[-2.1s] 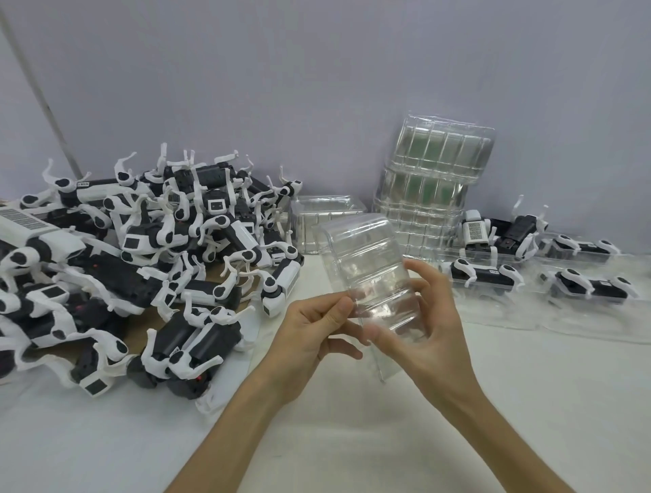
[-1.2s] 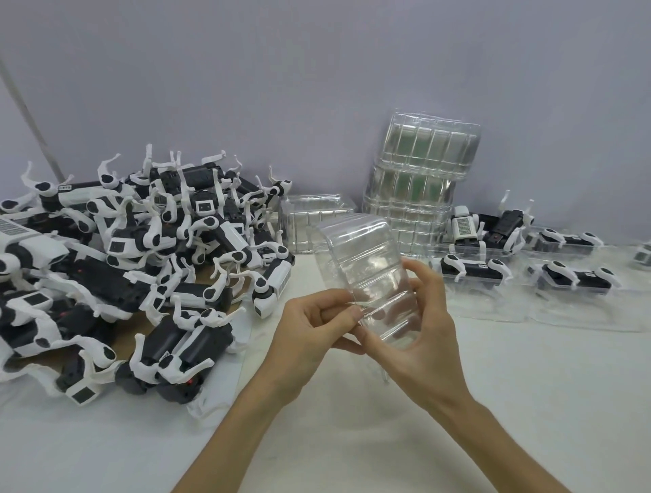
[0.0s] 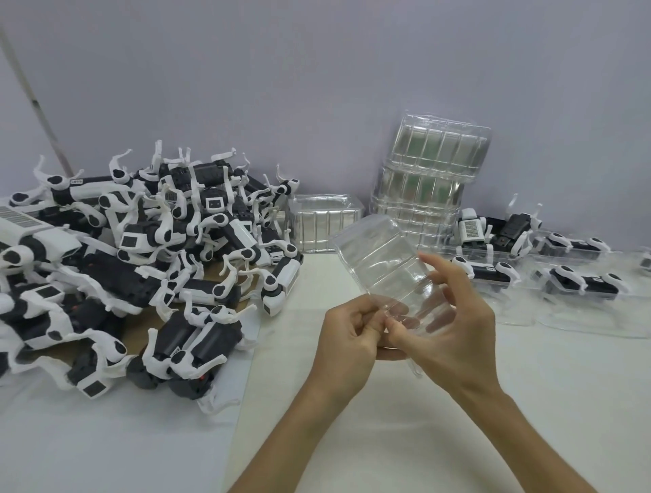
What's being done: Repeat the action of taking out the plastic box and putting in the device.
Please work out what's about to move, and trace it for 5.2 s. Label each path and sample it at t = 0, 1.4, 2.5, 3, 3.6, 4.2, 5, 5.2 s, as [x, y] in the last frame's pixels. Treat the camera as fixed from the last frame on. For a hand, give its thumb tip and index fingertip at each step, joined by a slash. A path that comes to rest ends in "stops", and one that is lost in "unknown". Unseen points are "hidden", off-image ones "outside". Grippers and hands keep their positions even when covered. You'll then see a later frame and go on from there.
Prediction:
clear plastic tray: [392, 283] [378, 295] [317, 256] [345, 289] [345, 290] [342, 299] [370, 283] [370, 283]
clear plastic tray: hidden hidden [500, 236] [450, 212] [322, 207] stops
left hand: [380, 311]/[402, 311] [370, 309]/[394, 301] [310, 278]/[317, 275] [330, 298]/[340, 308] [324, 302]/[345, 301] [346, 314]/[351, 320] [401, 332]/[399, 329] [391, 321]/[370, 338]
right hand: [384, 320]/[415, 255] [390, 300]/[392, 288] [555, 229]/[537, 224] [471, 208]/[470, 199] [330, 188]/[324, 184] [345, 304]/[366, 312] [388, 331]/[380, 323] [383, 325]/[387, 318]

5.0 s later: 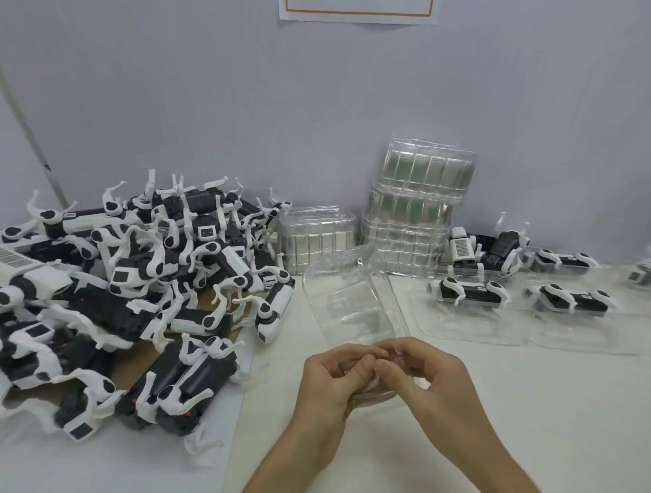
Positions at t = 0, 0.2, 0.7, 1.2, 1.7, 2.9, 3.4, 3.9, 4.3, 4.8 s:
clear plastic tray: [356, 320] [356, 320] [346, 315] [334, 314] [319, 310] [381, 405] [379, 408] [379, 408] [381, 414] [371, 404]
clear plastic tray: hidden hidden [429, 253] [307, 195] [317, 207] stops
black and white robot dog: [274, 307] [274, 307] [274, 307] [274, 307] [274, 307] [274, 305] [300, 274] [363, 317] [385, 317] [369, 363]
left hand: [390, 364]/[389, 361] [380, 354]/[360, 371] [300, 320]/[315, 344] [293, 324]/[309, 349] [277, 331]/[292, 351] [289, 338]/[286, 315] [296, 304]/[273, 314] [324, 312]/[310, 334] [355, 434]/[329, 344] [356, 433]/[330, 338]
right hand: [377, 364]/[369, 356] [373, 357]/[377, 350] [443, 296]/[449, 276] [325, 199]/[325, 178] [364, 312]/[371, 292] [415, 341]/[403, 352] [414, 329]/[415, 293] [396, 324]/[391, 292] [409, 325]/[399, 299] [390, 365]/[373, 346]

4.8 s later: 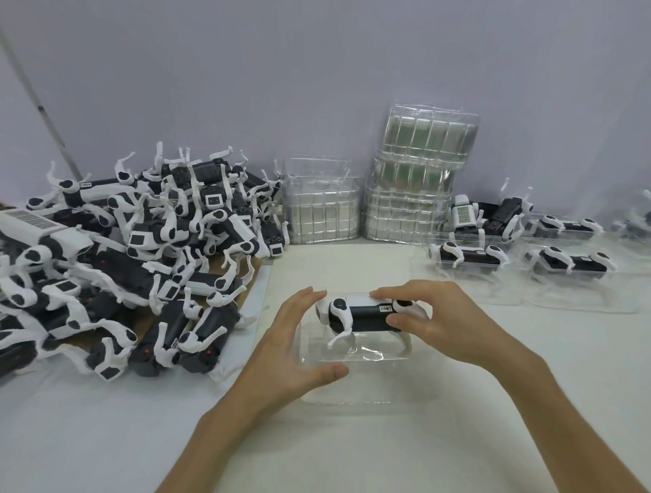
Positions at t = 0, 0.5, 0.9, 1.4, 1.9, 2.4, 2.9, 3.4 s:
clear plastic tray: [366, 348] [360, 345] [360, 336] [355, 329] [340, 316] [345, 299] [399, 272] [481, 280]
black and white robot dog: [366, 315] [363, 325] [358, 319] [355, 314] [318, 304] [339, 288] [400, 256] [484, 263]
left hand: [351, 370]/[329, 290] [347, 369]/[338, 312] [335, 348]/[334, 322] [332, 345]/[338, 331] [328, 338]/[327, 307] [311, 339]/[282, 286] [310, 343]/[294, 301] [312, 344]/[300, 305]
right hand: [385, 315]/[369, 296] [373, 313]/[364, 291] [405, 296]/[397, 286] [388, 305]/[391, 281] [301, 283]/[297, 255] [322, 308]/[309, 303] [383, 272]/[374, 264] [476, 282]/[466, 265]

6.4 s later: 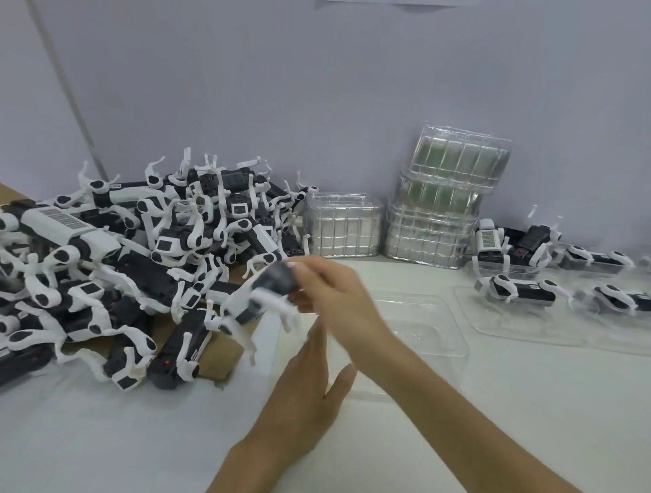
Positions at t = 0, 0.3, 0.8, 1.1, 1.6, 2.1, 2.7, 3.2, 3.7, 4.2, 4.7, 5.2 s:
clear plastic tray: [407, 341] [407, 341] [407, 341] [407, 341] [385, 351] [390, 369] [394, 369] [384, 379] [379, 374] [372, 371] [372, 367] [381, 312]
black and white robot dog: [256, 297] [353, 288] [359, 313] [416, 282] [393, 311] [385, 317] [392, 337] [386, 362] [379, 356] [378, 351] [369, 352] [384, 298]
left hand: [356, 360]/[337, 312] [333, 341]/[295, 276] [329, 337]/[309, 292] [361, 355]/[356, 326] [343, 357]/[344, 335] [329, 364]/[328, 362] [343, 372]/[363, 311] [356, 351]/[365, 352] [356, 374]/[325, 310] [354, 353]/[314, 300] [338, 345]/[310, 303] [317, 328]/[305, 301]
right hand: [296, 264]/[275, 274] [394, 306]/[374, 284] [390, 326]/[394, 294] [438, 295]/[445, 282] [421, 317]/[419, 297] [411, 325]/[411, 312] [438, 353]/[418, 327] [408, 356]/[408, 348] [416, 327]/[411, 337] [387, 340]/[361, 323] [366, 372]/[351, 326] [367, 320]/[357, 305]

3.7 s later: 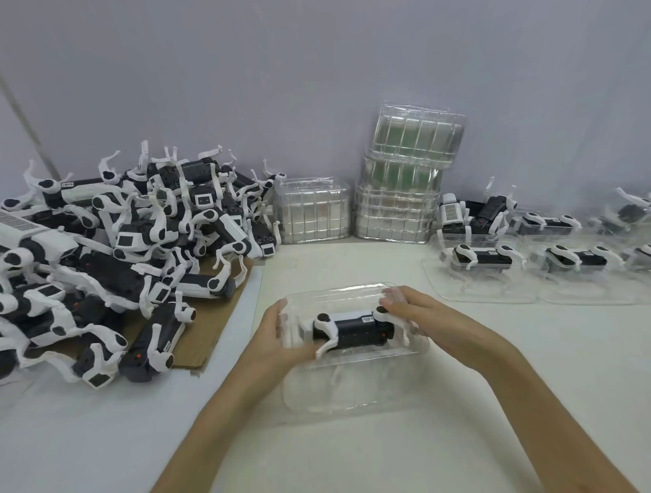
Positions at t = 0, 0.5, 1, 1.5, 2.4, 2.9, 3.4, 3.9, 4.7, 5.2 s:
clear plastic tray: [314, 202] [314, 202] [314, 202] [314, 202] [314, 202] [314, 202] [314, 202] [308, 196] [325, 280] [328, 290]
clear plastic tray: [351, 346] [343, 343] [345, 340] [353, 289] [446, 278] stops
black and white robot dog: [353, 330] [351, 326] [343, 328] [356, 277] [449, 262] stops
left hand: [325, 346]/[295, 291] [324, 327]/[283, 282] [310, 323]/[280, 286] [288, 308]/[276, 284] [301, 325]/[284, 293] [329, 347]/[321, 307] [335, 378]/[325, 372] [335, 377]/[326, 373] [309, 301]/[311, 293] [308, 309]/[324, 296]
right hand: [381, 297]/[379, 308] [352, 311]/[326, 298] [332, 342]/[317, 301] [337, 297]/[327, 284] [437, 279]/[426, 264] [388, 254]/[387, 224] [315, 221]/[314, 181] [315, 185]/[313, 180] [341, 284]/[337, 276] [346, 304]/[343, 295]

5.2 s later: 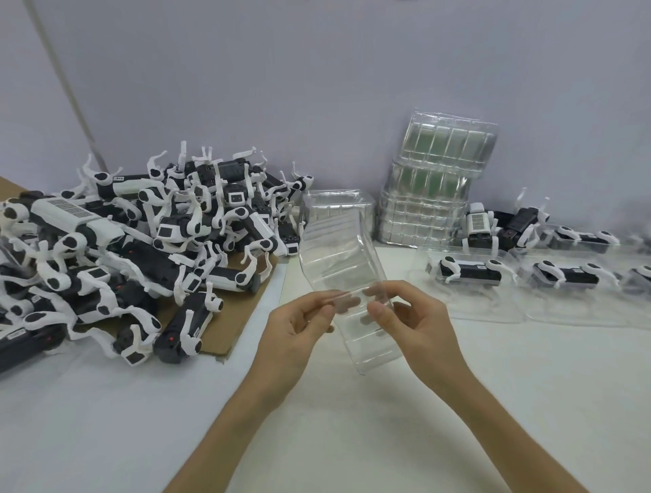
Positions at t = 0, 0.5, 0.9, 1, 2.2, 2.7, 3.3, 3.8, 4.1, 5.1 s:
clear plastic tray: [351, 290] [343, 292] [345, 291] [347, 292] [355, 294] [353, 298] [349, 298] [346, 290] [343, 291] [332, 289]
left hand: [331, 307]/[347, 295] [339, 318]/[344, 315] [343, 313]/[346, 309] [339, 307]/[351, 301] [330, 298]/[352, 286] [333, 301]/[348, 293] [327, 317]/[342, 301] [314, 311]/[330, 301] [321, 314]/[329, 307] [347, 312]/[365, 301]
right hand: [369, 304]/[366, 295] [355, 318]/[355, 300] [358, 313]/[362, 295] [364, 309]/[365, 290] [374, 299]/[370, 280] [372, 299]/[367, 282] [366, 305]/[364, 286] [364, 308]/[369, 286] [360, 314]/[358, 294] [350, 319]/[352, 298]

